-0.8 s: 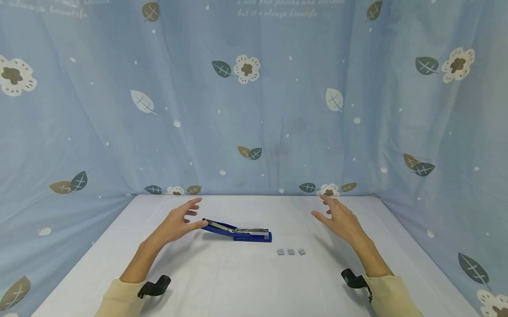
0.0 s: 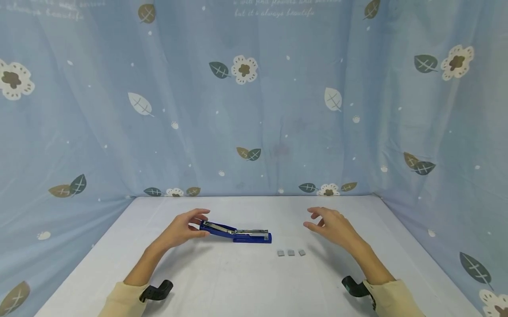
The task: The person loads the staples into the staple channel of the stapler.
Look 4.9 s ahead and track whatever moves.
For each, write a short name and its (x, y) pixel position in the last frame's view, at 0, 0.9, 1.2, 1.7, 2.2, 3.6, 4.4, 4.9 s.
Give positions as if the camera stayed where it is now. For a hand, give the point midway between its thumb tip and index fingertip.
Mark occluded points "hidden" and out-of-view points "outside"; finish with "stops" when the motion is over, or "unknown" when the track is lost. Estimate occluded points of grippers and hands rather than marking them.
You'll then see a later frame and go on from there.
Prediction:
short silver staple strip: (302, 253) (302, 253) (302, 253) (302, 252) (302, 253) (302, 253) (301, 245) (295, 236)
right hand: (306, 220) (302, 243) (302, 248) (302, 255) (302, 257) (303, 258) (302, 248) (294, 240)

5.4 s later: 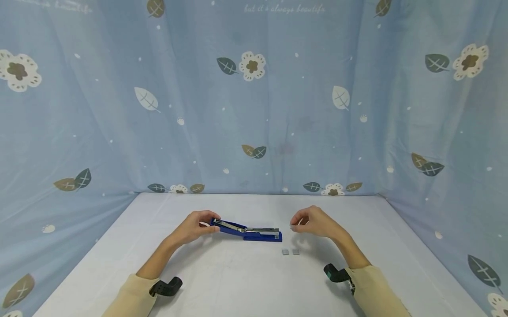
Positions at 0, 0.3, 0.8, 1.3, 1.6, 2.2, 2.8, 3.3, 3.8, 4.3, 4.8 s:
short silver staple strip: (292, 227) (287, 223) (281, 224) (279, 227) (278, 229) stops
right hand: (291, 230) (286, 227) (280, 228) (278, 229) (276, 232) stops

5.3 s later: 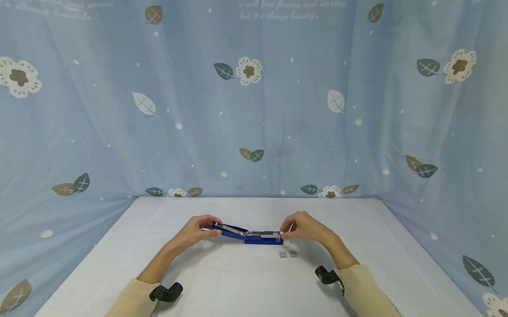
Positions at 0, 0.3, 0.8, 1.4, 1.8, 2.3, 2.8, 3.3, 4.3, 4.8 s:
right hand: (280, 237) (285, 241) (288, 247) (290, 254) stops

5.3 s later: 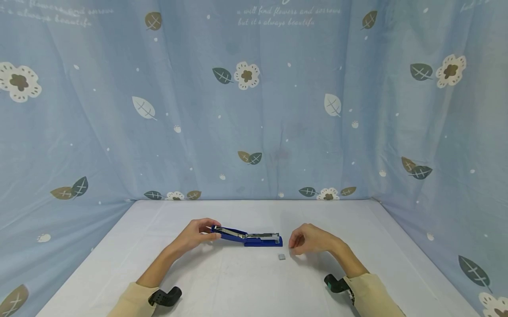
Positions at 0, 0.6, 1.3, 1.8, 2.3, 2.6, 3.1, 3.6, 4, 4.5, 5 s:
short silver staple strip: (291, 250) (289, 242) (288, 240) (286, 238) (283, 234) (281, 231) (280, 231) (277, 230) (275, 230) (273, 232) (271, 234)
right hand: (291, 255) (289, 247) (288, 245) (286, 242) (283, 237) (281, 235) (279, 233) (275, 233) (274, 233) (272, 235) (270, 237)

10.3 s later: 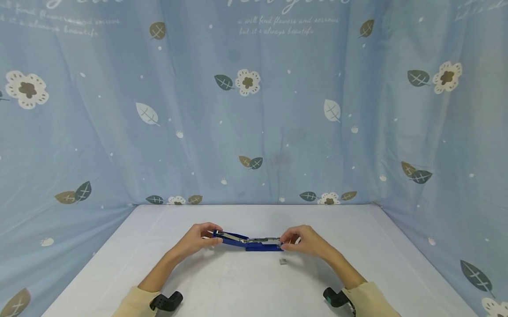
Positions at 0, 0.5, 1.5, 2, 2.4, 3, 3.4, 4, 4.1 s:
right hand: (280, 248) (281, 253) (282, 263) stops

